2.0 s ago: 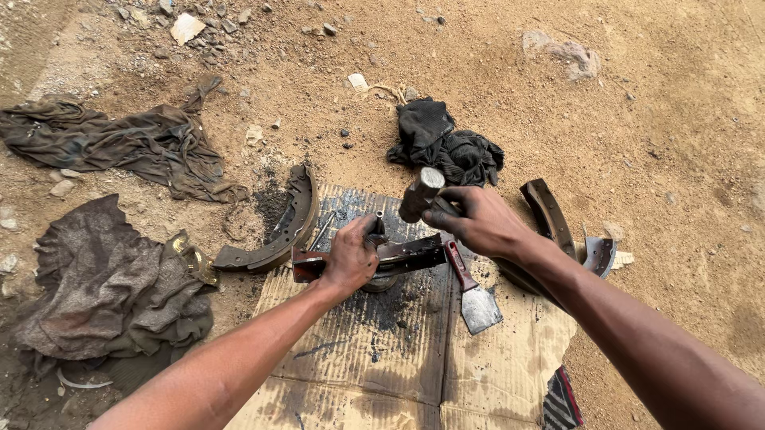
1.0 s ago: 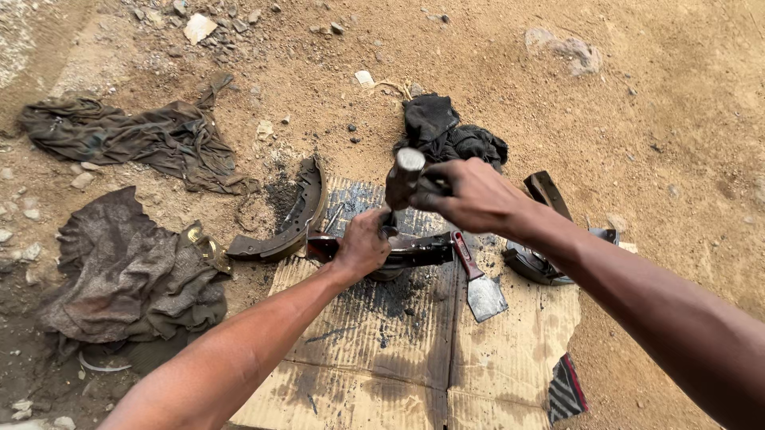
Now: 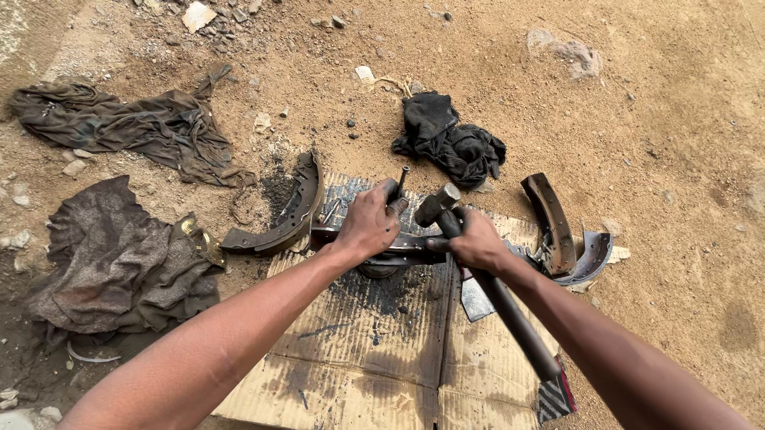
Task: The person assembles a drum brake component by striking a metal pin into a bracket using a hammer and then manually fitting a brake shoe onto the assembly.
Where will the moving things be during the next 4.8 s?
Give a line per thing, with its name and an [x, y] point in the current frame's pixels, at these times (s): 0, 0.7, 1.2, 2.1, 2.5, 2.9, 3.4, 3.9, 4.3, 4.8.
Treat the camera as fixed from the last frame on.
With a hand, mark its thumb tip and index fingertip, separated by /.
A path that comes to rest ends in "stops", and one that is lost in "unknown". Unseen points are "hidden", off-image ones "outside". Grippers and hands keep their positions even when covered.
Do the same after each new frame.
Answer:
short sledge hammer: [484, 275] [466, 276] [466, 276] [465, 273] [479, 251] [473, 249] [474, 232] [475, 278] stops
thin metal pin punch: [399, 188] [399, 220] [400, 224] [396, 231] [396, 231] [395, 227] [392, 228] [392, 225] [395, 220] [383, 184]
dark reddish curved brake shoe with lever: [385, 244] [377, 237] [375, 237] [364, 238] [352, 237] [350, 237] [349, 235] [350, 236] [351, 233] [366, 235]
left hand: [397, 207]/[398, 173] [380, 233]/[396, 209] [379, 231]/[405, 222] [378, 231]/[403, 233] [376, 232]/[406, 218] [380, 231]/[398, 232] [376, 229]/[397, 226] [371, 233]/[389, 227] [375, 231]/[391, 230] [374, 205]/[379, 188]
right hand: [429, 244]/[450, 229] [411, 246]/[425, 224] [409, 246]/[423, 223] [406, 243]/[423, 231] [414, 216]/[429, 187] [431, 245]/[441, 242] [422, 214]/[428, 196] [414, 236]/[446, 214] [413, 240]/[433, 231] [417, 244]/[428, 215]

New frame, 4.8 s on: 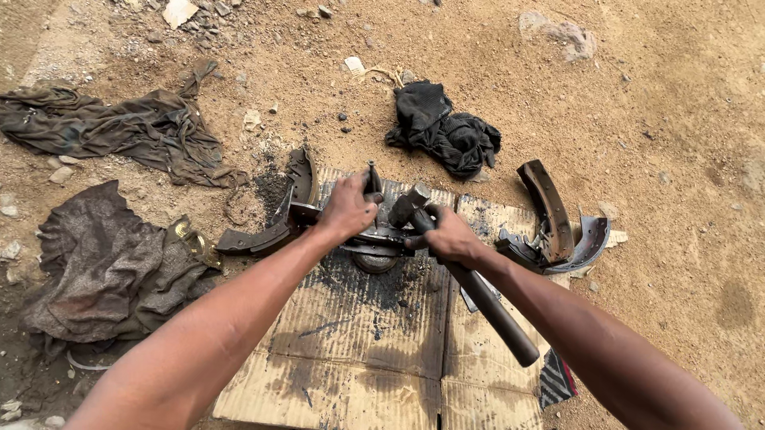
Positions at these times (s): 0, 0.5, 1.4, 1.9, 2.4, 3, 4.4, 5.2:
short sledge hammer: [463, 275] [457, 270] [457, 269] [459, 270] [463, 266] [483, 226] [448, 311] [429, 300]
thin metal pin punch: [372, 183] [373, 195] [380, 202] [382, 203] [386, 207] [387, 210] [369, 212] [282, 156]
dark reddish curved brake shoe with lever: [356, 236] [351, 239] [355, 238] [356, 237] [355, 239] [333, 220] [338, 214] [330, 226]
left hand: [363, 206]/[368, 188] [363, 213]/[367, 206] [366, 216]/[379, 186] [367, 217]/[380, 192] [370, 221]/[389, 199] [371, 221]/[391, 199] [363, 232]/[365, 199] [311, 148]/[292, 155]
right hand: [408, 244]/[418, 212] [402, 239]/[415, 206] [404, 243]/[412, 214] [404, 240]/[409, 217] [405, 240]/[413, 217] [425, 179]/[430, 173] [397, 262]/[412, 255] [401, 256]/[415, 239]

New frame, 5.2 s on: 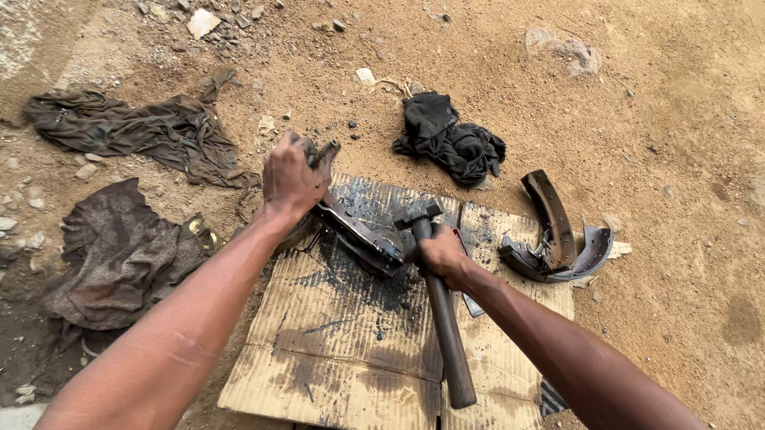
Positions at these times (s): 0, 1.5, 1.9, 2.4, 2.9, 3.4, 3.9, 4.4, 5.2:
short sledge hammer: [439, 299] [437, 281] stops
thin metal pin punch: [304, 155] [398, 166] [386, 195] [389, 203] [388, 207] [384, 213] [385, 218] [382, 210] [380, 202]
dark reddish curved brake shoe with lever: [345, 223] [339, 233] [340, 219] [338, 221] [332, 225] [330, 223] [329, 220] [326, 219] [326, 215]
left hand: [331, 148]/[313, 155] [415, 170]/[412, 167] [379, 213]/[384, 186] [372, 220]/[386, 179] [374, 222]/[387, 193] [370, 224]/[394, 199] [373, 223]/[398, 209] [373, 225]/[379, 225] [373, 218]/[385, 210]
right hand: [412, 255]/[426, 239] [410, 241]/[412, 229] [409, 243]/[414, 230] [408, 242]/[415, 225] [411, 243]/[416, 222] [411, 243]/[412, 227] [410, 241]/[413, 224] stops

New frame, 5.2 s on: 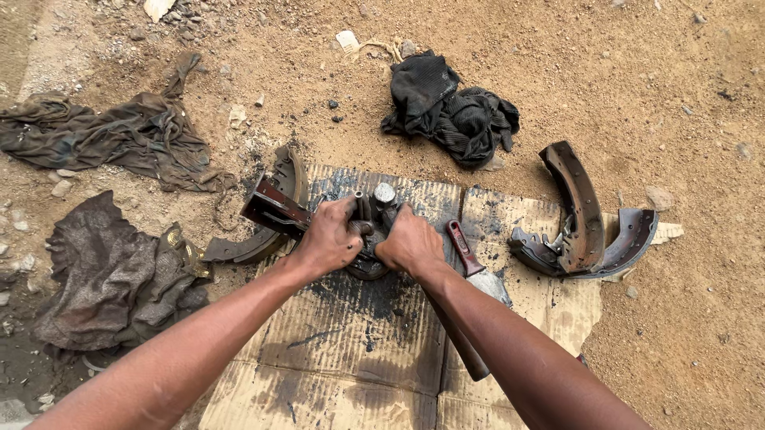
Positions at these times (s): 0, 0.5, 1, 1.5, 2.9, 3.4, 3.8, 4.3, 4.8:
short sledge hammer: [427, 291] [426, 291] [426, 290] [423, 291] [442, 297] [401, 266] [384, 295] [428, 281] [504, 298]
thin metal pin punch: [360, 209] [362, 213] [361, 215] [374, 223] [374, 213] [379, 211] [379, 213] [336, 207] [338, 186]
dark reddish curved brake shoe with lever: [304, 226] [306, 226] [308, 227] [311, 228] [306, 219] [309, 218] [317, 213] [333, 190] [341, 179]
left hand: [353, 228]/[366, 217] [355, 226]/[363, 223] [355, 224]/[365, 225] [359, 230]/[381, 221] [362, 228]/[376, 224] [365, 229]/[381, 215] [368, 225]/[381, 219] [339, 226]/[352, 215] [337, 204]/[341, 173]
right hand: [399, 248]/[405, 221] [398, 249]/[405, 222] [398, 250]/[404, 225] [398, 247]/[402, 228] [386, 238]/[424, 221] [379, 166]/[394, 165] [358, 205]/[374, 202] [383, 196]/[408, 189] [451, 251]/[463, 243]

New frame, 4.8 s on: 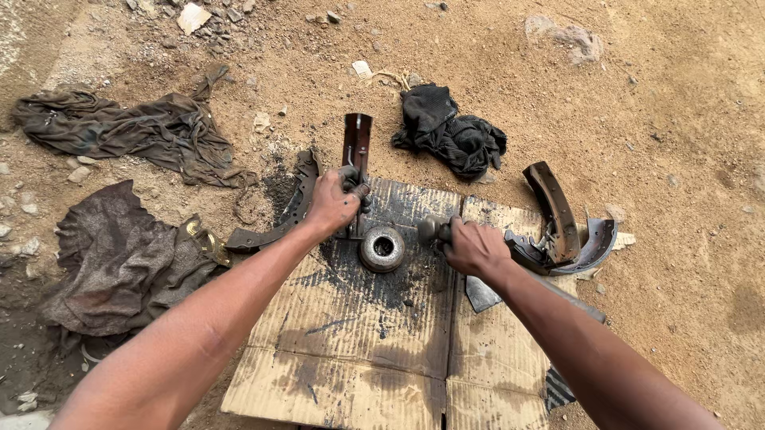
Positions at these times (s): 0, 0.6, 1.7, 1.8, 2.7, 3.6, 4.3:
thin metal pin punch: [350, 179] [334, 163] [303, 105] [313, 115] [381, 199] [379, 206] [379, 206]
dark reddish curved brake shoe with lever: [354, 173] [354, 189] [330, 219] [327, 222] [331, 218] stops
left hand: [349, 195]/[353, 168] [340, 161]/[325, 154] [313, 115]/[315, 117] [322, 125]/[322, 128] [378, 213]/[384, 180] [371, 221]/[381, 191] [373, 219]/[383, 194]
right hand: [451, 242]/[460, 236] [331, 244]/[352, 218] [381, 233]/[367, 219] [387, 227]/[371, 218] [405, 238]/[385, 230] [398, 238]/[385, 229] [404, 237]/[390, 226]

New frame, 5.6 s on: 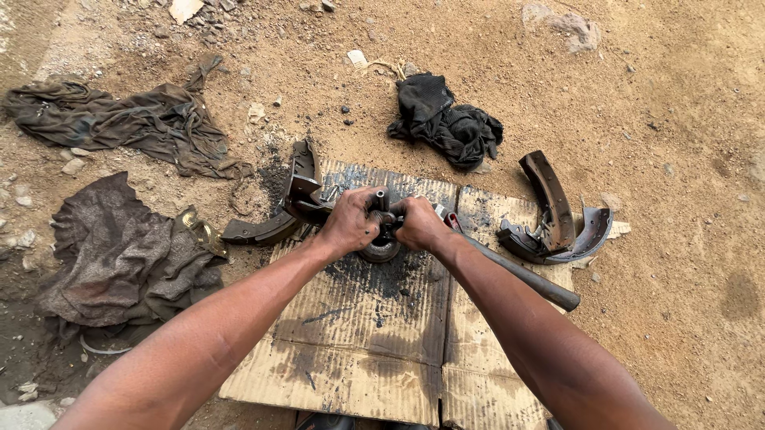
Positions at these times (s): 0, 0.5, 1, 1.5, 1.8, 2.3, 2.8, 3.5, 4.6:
short sledge hammer: [498, 259] [498, 259] [485, 250] [488, 232] [476, 205] [459, 205] [467, 203] [524, 277] [524, 277]
thin metal pin punch: [379, 203] [385, 210] [391, 211] [393, 211] [391, 212] [392, 213] [390, 210] [375, 203] [352, 172]
dark reddish curved brake shoe with lever: [330, 213] [333, 215] [335, 214] [333, 210] [332, 209] [332, 209] [329, 206] [324, 209] [411, 228]
left hand: [376, 214]/[386, 209] [380, 213]/[391, 216] [381, 218]/[403, 204] [382, 218]/[401, 208] [377, 216]/[397, 213] [382, 214]/[394, 220] [376, 217]/[393, 212] [375, 220]/[384, 207] [363, 182]/[350, 170]
right hand: [399, 229]/[386, 221] [396, 232]/[390, 227] [444, 238]/[455, 205] [456, 232]/[469, 226] [448, 200]/[454, 205] [432, 214]/[457, 223] [439, 202]/[455, 211] [401, 254]/[407, 211] [467, 195]/[459, 195]

